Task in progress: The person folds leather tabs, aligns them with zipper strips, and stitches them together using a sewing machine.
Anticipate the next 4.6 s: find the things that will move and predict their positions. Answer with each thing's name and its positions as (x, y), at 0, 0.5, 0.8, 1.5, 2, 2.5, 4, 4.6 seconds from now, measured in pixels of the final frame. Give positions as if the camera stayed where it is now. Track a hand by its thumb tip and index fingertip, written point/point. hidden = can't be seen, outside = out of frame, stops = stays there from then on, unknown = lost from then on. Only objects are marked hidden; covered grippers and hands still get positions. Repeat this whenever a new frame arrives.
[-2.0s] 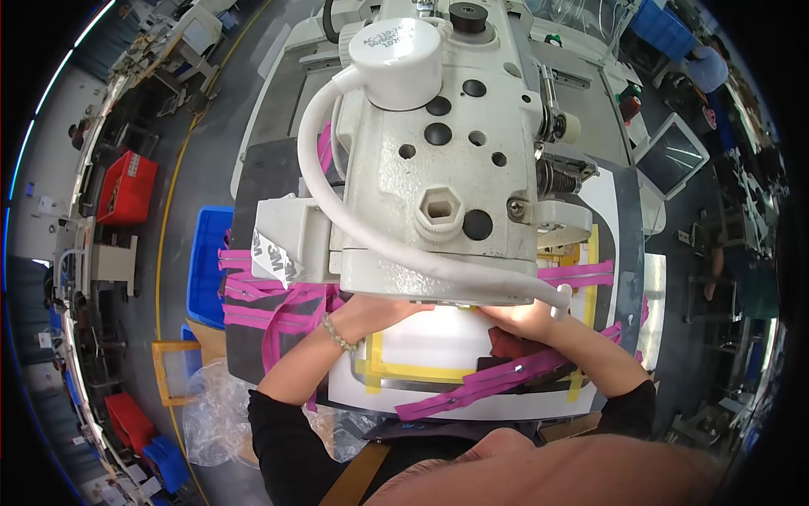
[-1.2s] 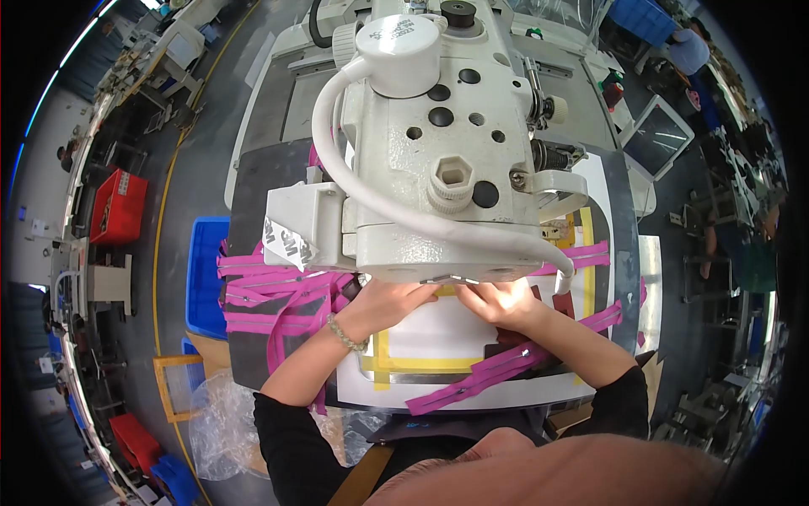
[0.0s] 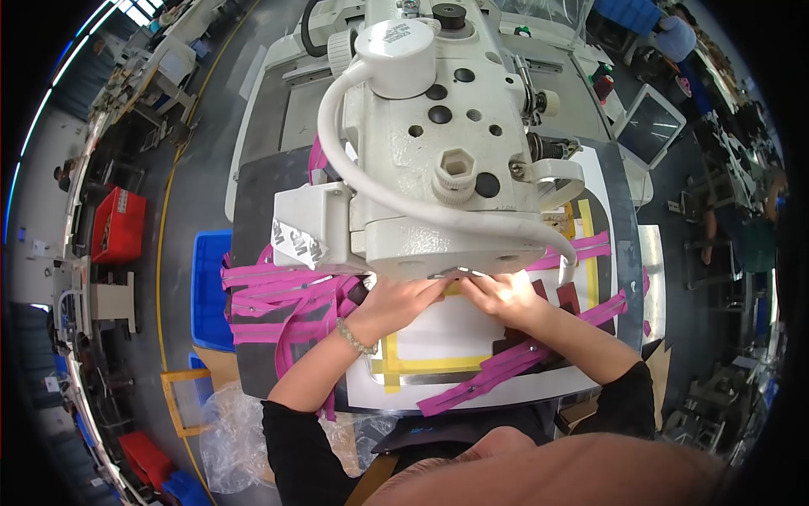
pink zipper strip with leather end tab: (556, 256) (555, 255) (551, 257) (592, 244) (594, 242) hidden (552, 257) (541, 260)
left hand: (434, 302)/(445, 276) (437, 301)/(448, 277) (438, 300)/(448, 277) (438, 304)/(439, 286) (438, 305)/(442, 285) (439, 295)/(441, 286) (446, 294)/(462, 272) (448, 299)/(452, 277)
right hand: (474, 285)/(471, 277) (484, 290)/(479, 282) (485, 289)/(479, 283) (491, 293)/(480, 287) (495, 292)/(476, 288) (486, 292)/(467, 284) (487, 292)/(479, 284) (476, 298)/(467, 278)

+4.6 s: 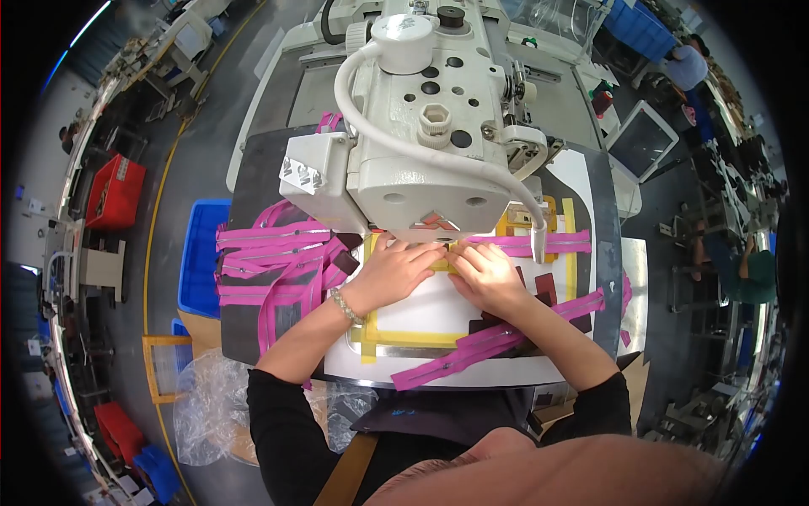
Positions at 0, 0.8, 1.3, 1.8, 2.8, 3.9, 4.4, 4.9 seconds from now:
pink zipper strip with leather end tab: (521, 245) (540, 245) stops

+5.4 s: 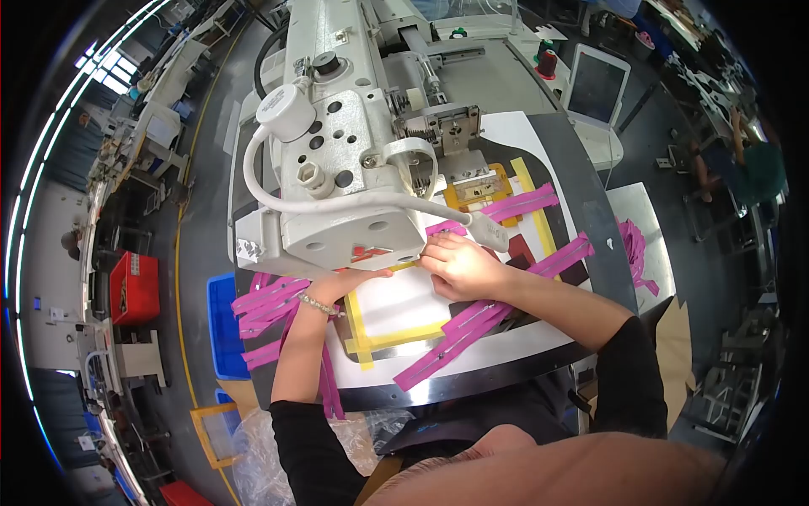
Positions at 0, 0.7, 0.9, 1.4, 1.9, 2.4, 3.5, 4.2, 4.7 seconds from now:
pink zipper strip with leather end tab: (501, 211) (495, 212) (496, 212) (508, 213) (474, 229) (507, 215) (409, 306) (262, 304) (256, 308)
left hand: (391, 272)/(383, 258) (389, 275)/(379, 260) (393, 276)/(379, 256) (403, 275)/(367, 239) (406, 278)/(373, 245) (396, 275)/(380, 273) (412, 282)/(389, 271) (224, 319)/(237, 312) (212, 315)/(220, 300)
right hand: (439, 275)/(421, 262) (433, 275)/(420, 262) (431, 275)/(421, 263) (435, 256)/(430, 245) (410, 208)/(414, 183) (417, 241)/(426, 233) (391, 338)/(405, 323) (448, 372)/(431, 350) (479, 361)/(464, 340)

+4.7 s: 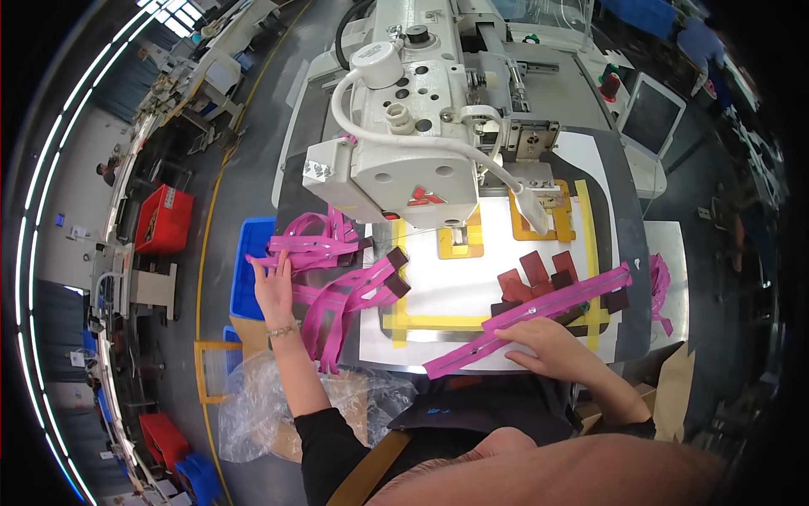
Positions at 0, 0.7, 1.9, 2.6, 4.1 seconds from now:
dark red-brown leather tab: hidden hidden (609, 338) (494, 373) (486, 345)
left hand: (252, 260)/(262, 247) (443, 353)/(442, 311) (440, 345)/(449, 336) (479, 386)/(492, 374) (483, 351)/(475, 349)
right hand: (510, 357)/(501, 335) (523, 342)/(530, 337) (589, 361)/(603, 339) (503, 376)/(508, 375) (487, 359)/(489, 345)

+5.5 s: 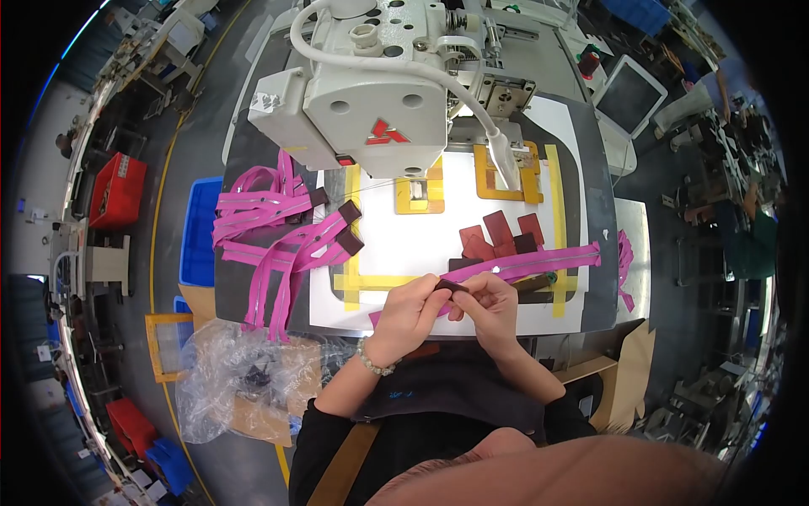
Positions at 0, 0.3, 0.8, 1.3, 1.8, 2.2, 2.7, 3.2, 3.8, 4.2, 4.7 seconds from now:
dark red-brown leather tab: (450, 286) (450, 285) (440, 300) (432, 275) (425, 267) (432, 251) (431, 232) (418, 191) stops
left hand: (446, 292)/(437, 296) (448, 290)/(441, 294) (438, 304)/(426, 308) (428, 287)/(427, 292) (423, 265)/(406, 279) (429, 251)/(412, 262) (426, 234)/(412, 244) (411, 221)/(408, 205) (412, 220)/(412, 202) (408, 218)/(412, 203) (399, 223)/(409, 201)
right hand: (456, 294)/(457, 293) (455, 292)/(456, 291) (443, 313)/(453, 312) (436, 287)/(444, 293) (423, 280)/(433, 285) (427, 262)/(440, 271) (428, 242)/(438, 246) (417, 185)/(429, 198) (419, 188)/(431, 199) (419, 190)/(435, 197) (440, 213)/(433, 202)

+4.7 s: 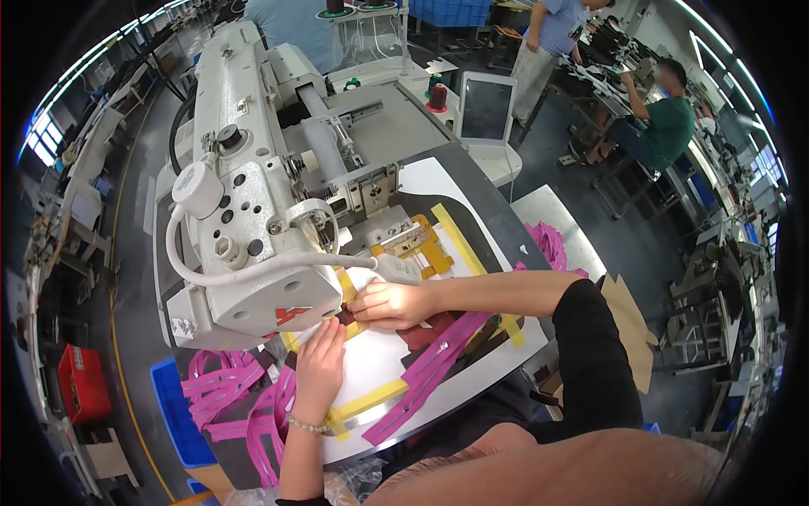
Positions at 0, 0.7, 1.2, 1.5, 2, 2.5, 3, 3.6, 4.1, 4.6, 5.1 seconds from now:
bundle of pink zipper strips: (547, 245) (547, 245) (547, 245) (547, 245) (547, 245) (547, 245) (547, 261) (552, 256) (641, 218) (446, 297) (437, 300)
left hand: (342, 351)/(340, 329) (341, 355)/(338, 338) (343, 355)/(339, 340) (342, 355)/(339, 343) (340, 358)/(339, 346) (335, 359)/(334, 347) (346, 347)/(345, 337) (354, 352)/(354, 342) (346, 362)/(345, 353) (349, 352)/(352, 342) (355, 349)/(353, 340)
right hand: (371, 325)/(360, 321) (371, 325)/(355, 319) (371, 322)/(359, 317) (375, 312)/(367, 308) (376, 326)/(349, 321) (471, 274)/(461, 264) (557, 256)/(563, 262) (585, 263)/(582, 264) (643, 218)/(640, 208) (411, 353)/(377, 334) (408, 323)/(404, 315)

